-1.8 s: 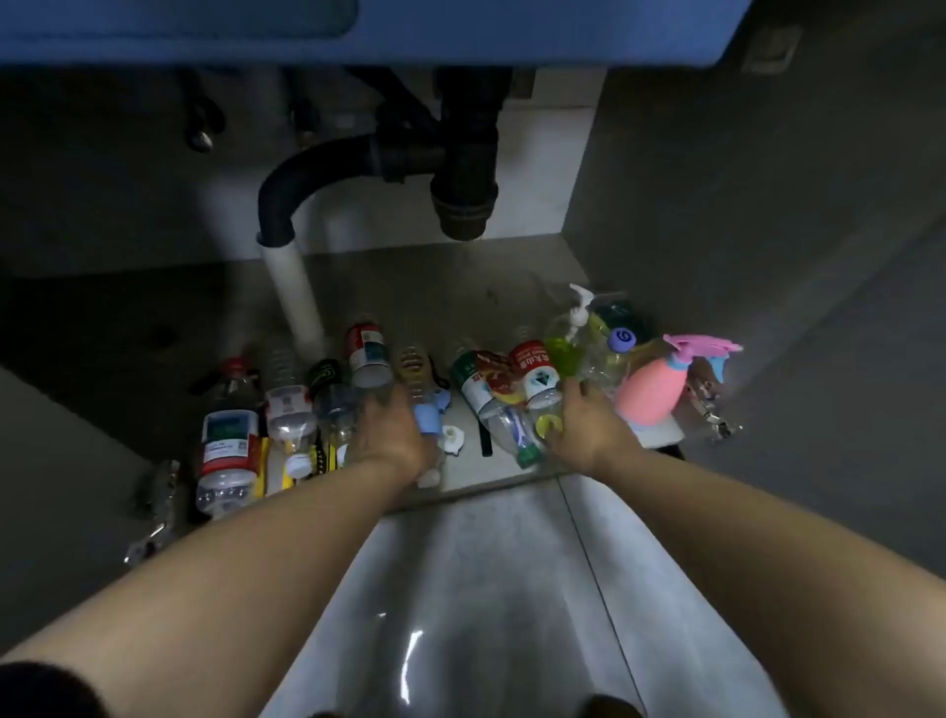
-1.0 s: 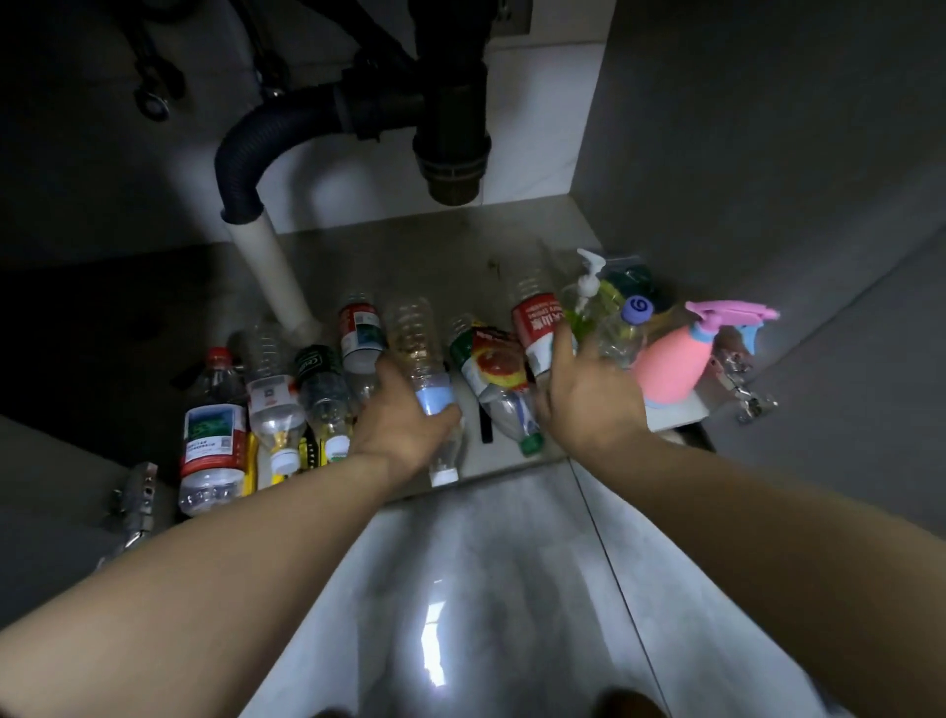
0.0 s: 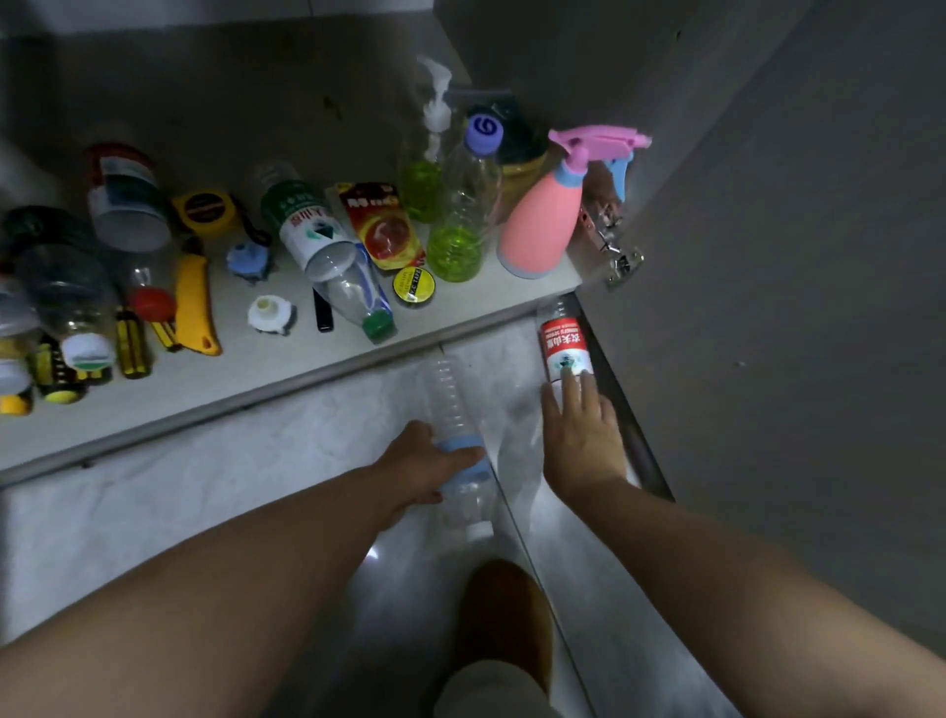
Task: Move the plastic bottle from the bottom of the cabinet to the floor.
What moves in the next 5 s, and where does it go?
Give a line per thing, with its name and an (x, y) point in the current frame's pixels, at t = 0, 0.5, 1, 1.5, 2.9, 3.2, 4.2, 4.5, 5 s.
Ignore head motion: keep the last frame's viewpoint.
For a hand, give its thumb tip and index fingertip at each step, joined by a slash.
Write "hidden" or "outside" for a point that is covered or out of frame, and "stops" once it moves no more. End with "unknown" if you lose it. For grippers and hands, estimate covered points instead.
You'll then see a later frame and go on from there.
clear bottle with blue label: (460, 447) (466, 432) (519, 414) (550, 364) (563, 382) stops
red-label water bottle with red cap: (569, 363) (584, 348) stops
green-and-white-label bottle with green cap: (324, 253) (324, 253) (324, 253) (324, 253) (275, 268) (440, 447) (511, 376) (492, 394) (492, 394)
dark-green-label bottle with white cap: (62, 284) (62, 284) (62, 284) (62, 284) (35, 241) (321, 376) (407, 454) (417, 438) (477, 397)
left hand: (486, 442)/(439, 427) (490, 434)/(440, 409) (480, 427)/(466, 410) (415, 423)/(416, 423) (120, 284)/(5, 219) (330, 446)/(331, 360) (422, 481)/(412, 457) (433, 491)/(424, 441) (388, 468)/(389, 448)
right hand: (555, 446)/(550, 379) (552, 420)/(559, 385) (515, 444)/(519, 382) (544, 426)/(536, 380) (305, 301)/(338, 245) (448, 480)/(480, 435) (493, 442)/(500, 402) (410, 444)/(446, 409) (501, 457)/(466, 400)

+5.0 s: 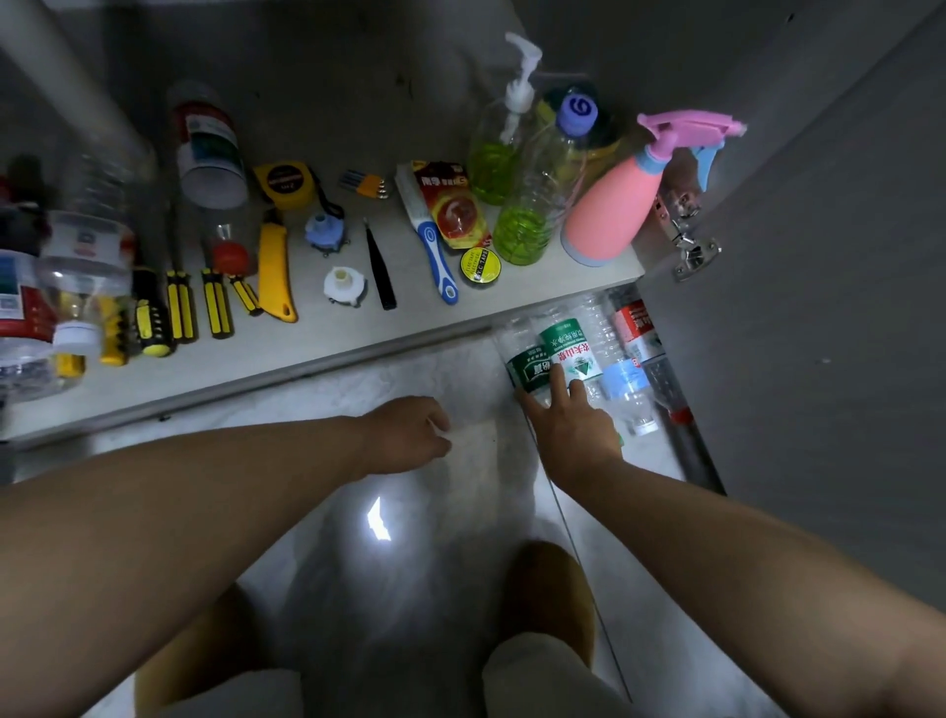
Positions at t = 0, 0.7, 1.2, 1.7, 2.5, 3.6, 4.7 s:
dark-green-label bottle with white cap: (538, 379) (518, 390) stops
red-label water bottle with red cap: (214, 178) (214, 178) (200, 161) (278, 191) (496, 383) (468, 406) (468, 406)
clear bottle with white-and-orange label: (89, 249) (89, 249) (108, 231) (141, 235) (400, 423) (535, 424) (570, 460)
left hand: (450, 441)/(448, 423) (248, 313)/(255, 294) (141, 256)/(57, 166) (171, 260)/(107, 140) (402, 454)/(435, 398) (473, 442)/(491, 375) (366, 371)/(389, 359)
right hand: (552, 442)/(521, 383) (381, 337)/(385, 347) (156, 203)/(162, 148) (271, 278)/(249, 195) (490, 456)/(472, 395) (511, 422)/(534, 405) (467, 326)/(472, 273)

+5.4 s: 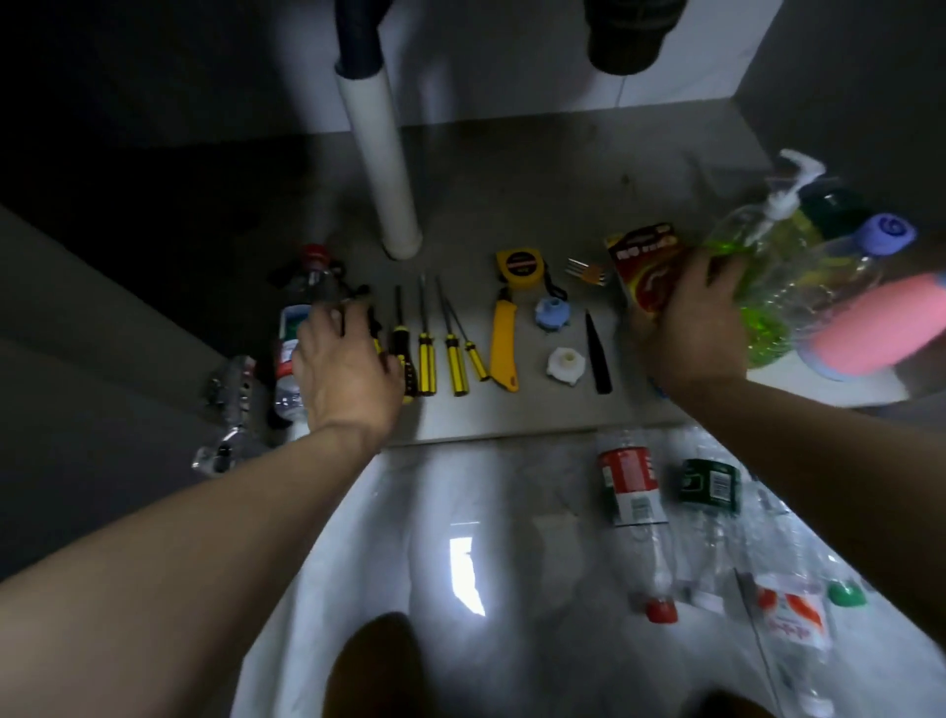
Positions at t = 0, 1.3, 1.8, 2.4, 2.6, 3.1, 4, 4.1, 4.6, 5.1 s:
clear bottle with white-and-orange label: (789, 600) (789, 600) (789, 600) (778, 564) (780, 586) (824, 528) (805, 535) (805, 536) (824, 532) (789, 460)
larger red-label water bottle with red cap: (303, 338) (655, 514) (692, 550) (676, 508) (674, 502) (698, 485) (690, 484) stops
red and yellow battery pack: (650, 266) (858, 491) (873, 495) stops
left hand: (387, 359)/(368, 310) (655, 545)/(712, 486) (673, 547)/(753, 514) (740, 523)/(670, 477) (738, 513)/(667, 470) (731, 478)/(690, 471) (736, 491)/(670, 462) (733, 491)/(662, 456) (720, 494)/(647, 447) (705, 494)/(699, 483)
right hand: (636, 312)/(688, 259) (842, 525)/(908, 505) (730, 602)/(730, 549) (749, 560)/(769, 527) (775, 614)/(839, 591) (810, 559)/(889, 530) (799, 559)/(868, 525) (801, 559)/(872, 526) (820, 546)/(877, 535) (822, 479)/(816, 484)

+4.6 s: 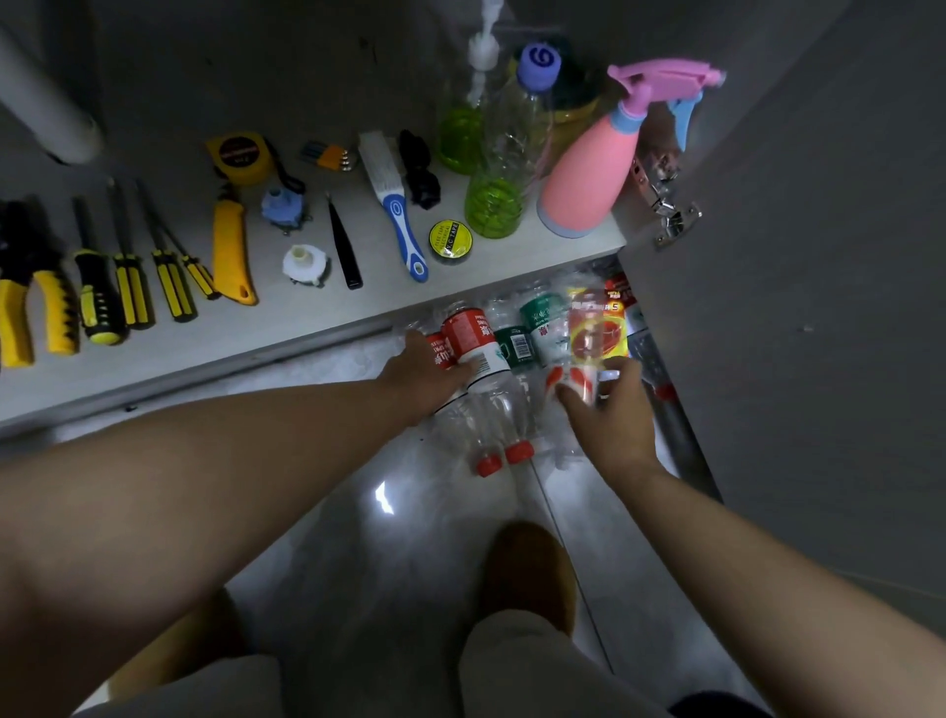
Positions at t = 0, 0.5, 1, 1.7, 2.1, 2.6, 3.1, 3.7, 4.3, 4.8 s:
clear bottle with white-and-orange label: (573, 373) (547, 319) (552, 331) stops
larger red-label water bottle with red cap: (483, 364) (487, 367) (480, 398) stops
pink spray bottle: (593, 169) (593, 169) (593, 169) (593, 169) (589, 175) (452, 294) (348, 313) (516, 388) (539, 390) (610, 413)
purple-capped bottle of green liquid: (513, 145) (513, 145) (513, 145) (513, 145) (513, 145) (513, 145) (508, 153) (681, 432) (658, 447) (667, 442)
left hand: (480, 361)/(425, 334) (467, 364)/(464, 356) (444, 383)/(407, 326) (439, 327)/(435, 332) (462, 298)/(474, 300) (525, 266)/(498, 224) (352, 222)/(355, 249) (661, 280)/(646, 275) (652, 289)/(640, 297) (715, 332)/(717, 321)
right hand: (558, 385)/(598, 364) (554, 327)/(558, 333) (560, 342)/(582, 348) (635, 169)/(671, 94) (640, 97)/(669, 85) (538, 43)/(536, 128) (472, 130)/(515, 105) (691, 442)/(713, 424) (668, 450)/(706, 457) (683, 472)/(706, 468)

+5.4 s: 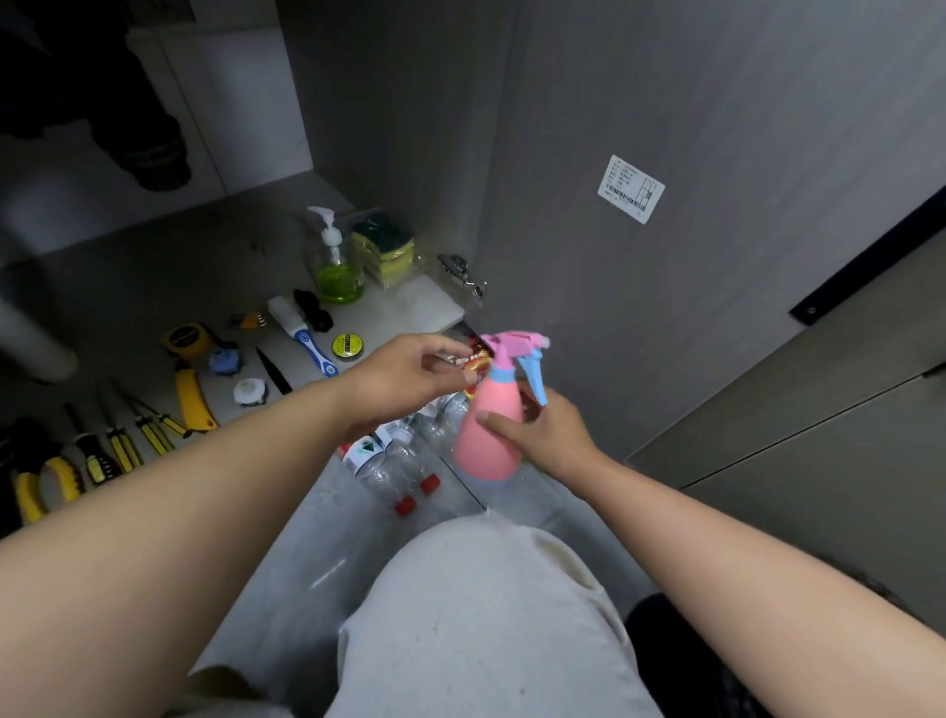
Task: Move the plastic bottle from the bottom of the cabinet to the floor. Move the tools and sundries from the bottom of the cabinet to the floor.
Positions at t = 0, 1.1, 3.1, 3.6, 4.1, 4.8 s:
pink spray bottle: (494, 419) (557, 466) (563, 460) stops
pump bottle of green soap: (336, 268) (336, 268) (345, 255) (388, 391) (444, 447) (499, 462)
left hand: (476, 376)/(477, 354) (463, 398)/(467, 399) (293, 365)/(301, 354) (405, 403)/(382, 349) (452, 462)/(445, 400) (401, 457)/(411, 443)
right hand: (478, 415)/(495, 386) (571, 474)/(585, 476) (349, 223)/(330, 199) (375, 346)/(388, 344) (452, 410)/(459, 397) (511, 458)/(510, 446)

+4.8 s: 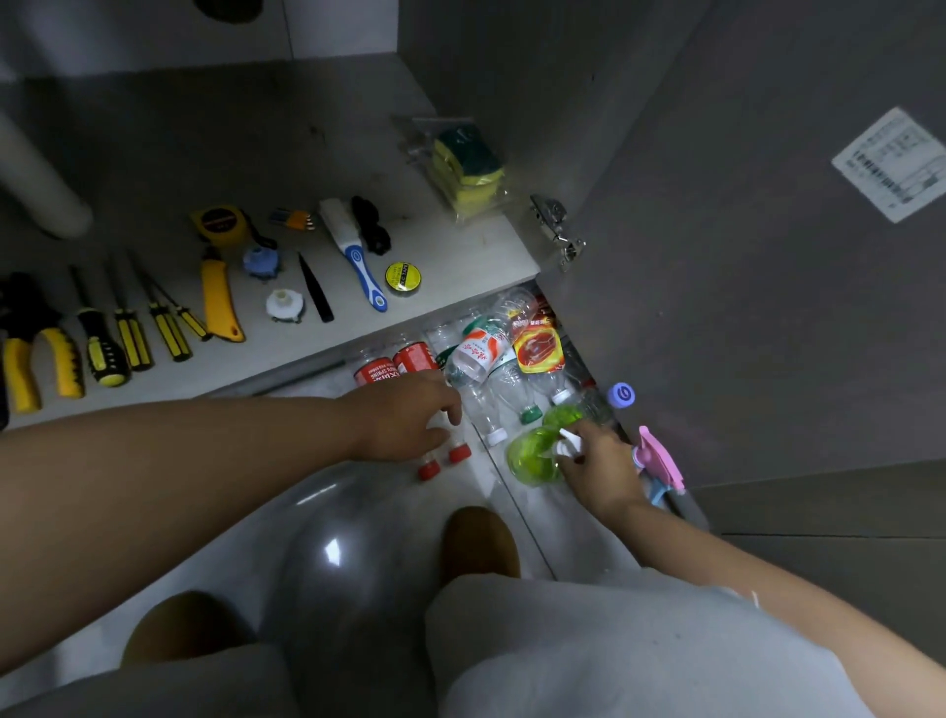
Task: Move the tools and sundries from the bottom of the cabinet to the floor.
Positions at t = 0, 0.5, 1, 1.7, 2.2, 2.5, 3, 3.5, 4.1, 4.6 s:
bagged yellow-green sponges: (467, 167) (467, 167) (450, 156) (446, 154) (390, 139) (433, 208) (583, 229) (687, 435) (576, 538) (557, 538)
left hand: (451, 431)/(463, 416) (406, 330)/(417, 325) (365, 282)/(376, 276) (364, 272)/(375, 270) (425, 98)/(371, 111) (445, 168)/(398, 181) (787, 162)/(519, 159) (741, 397)/(659, 377) (505, 385)/(500, 386) (457, 389)/(455, 384)
right hand: (565, 456)/(565, 442) (498, 300)/(508, 255) (430, 197)/(473, 129) (466, 178)/(473, 151) (449, 138)/(465, 90) (524, 215)/(549, 137) (597, 316)/(599, 147) (720, 459)/(672, 424) (571, 538)/(575, 541) (566, 484)/(592, 485)

